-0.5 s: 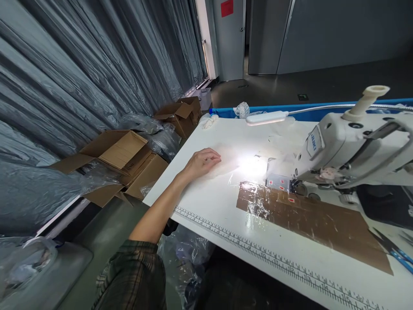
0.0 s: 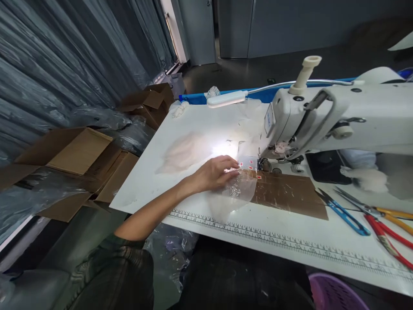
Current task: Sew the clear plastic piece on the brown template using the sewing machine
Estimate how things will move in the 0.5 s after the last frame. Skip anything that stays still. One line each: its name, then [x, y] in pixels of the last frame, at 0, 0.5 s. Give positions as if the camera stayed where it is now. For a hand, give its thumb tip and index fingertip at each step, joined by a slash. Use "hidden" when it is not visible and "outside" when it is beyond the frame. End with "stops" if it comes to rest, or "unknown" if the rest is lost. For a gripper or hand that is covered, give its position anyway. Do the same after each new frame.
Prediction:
left hand: [240, 176]/[243, 174] [217, 181]/[217, 179]

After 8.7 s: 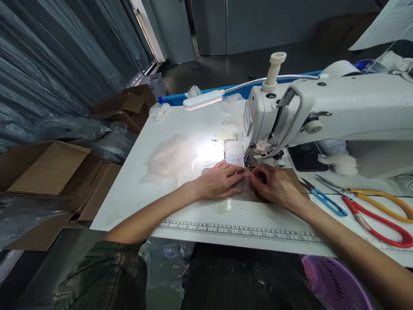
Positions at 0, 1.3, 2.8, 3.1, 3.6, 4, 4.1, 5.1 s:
left hand: [241, 194]/[245, 178] [238, 183]/[238, 188] [242, 187]/[240, 188] [241, 187]/[240, 188] [241, 187]/[241, 187] [241, 187]/[241, 188] [241, 187]/[241, 188] [237, 177]/[237, 175]
right hand: [251, 178]/[253, 181] [260, 174]/[252, 171] [253, 184]/[244, 176] [256, 184]/[244, 176] [254, 185]/[243, 176] [258, 186]/[244, 179] [258, 186]/[244, 179] [259, 194]/[245, 187]

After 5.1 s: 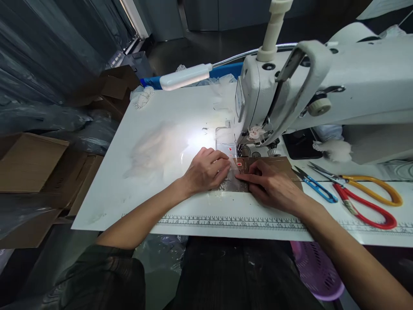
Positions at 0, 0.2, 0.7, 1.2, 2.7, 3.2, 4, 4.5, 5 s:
clear plastic piece: [232, 175] [232, 174] [233, 173] [231, 166] stops
left hand: [229, 168]/[228, 167] [231, 172]/[233, 166] [234, 173]/[235, 163] [234, 165]/[236, 156] [235, 167]/[238, 157] [235, 167]/[237, 156] [231, 180]/[234, 179] [229, 178]/[234, 172] [232, 176]/[235, 165]
right hand: [251, 185]/[236, 178] [250, 186]/[236, 178] [250, 183]/[236, 176] [251, 176]/[238, 167] [250, 176]/[239, 167] [250, 175]/[238, 166] [251, 176]/[238, 165] [249, 173]/[238, 162] [249, 172]/[240, 160]

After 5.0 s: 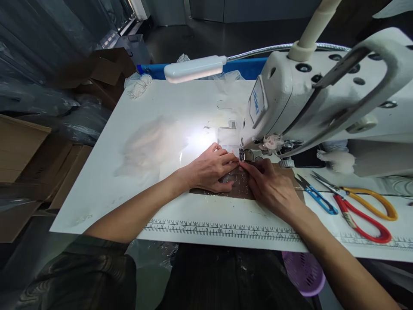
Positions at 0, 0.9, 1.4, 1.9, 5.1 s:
clear plastic piece: [235, 171] [232, 154] [231, 145] [228, 140] [226, 153]
left hand: [234, 181]/[238, 169] [236, 177]/[237, 159] [236, 174]/[242, 155] [234, 154]/[236, 152] [217, 149]/[212, 149]
right hand: [252, 178]/[242, 164] [265, 158]/[258, 166] [267, 188]/[266, 168] [273, 186]/[269, 167] unknown

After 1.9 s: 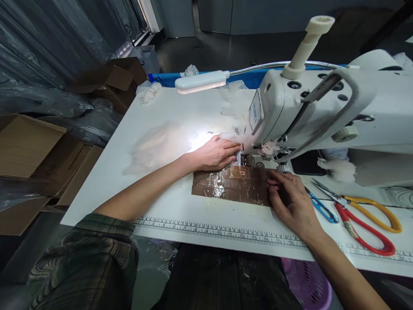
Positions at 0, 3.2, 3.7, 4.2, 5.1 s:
clear plastic piece: [231, 145] [228, 157] [230, 154] hidden hidden
left hand: [235, 159]/[238, 157] [220, 153]/[215, 153] [214, 149]/[211, 145] unknown

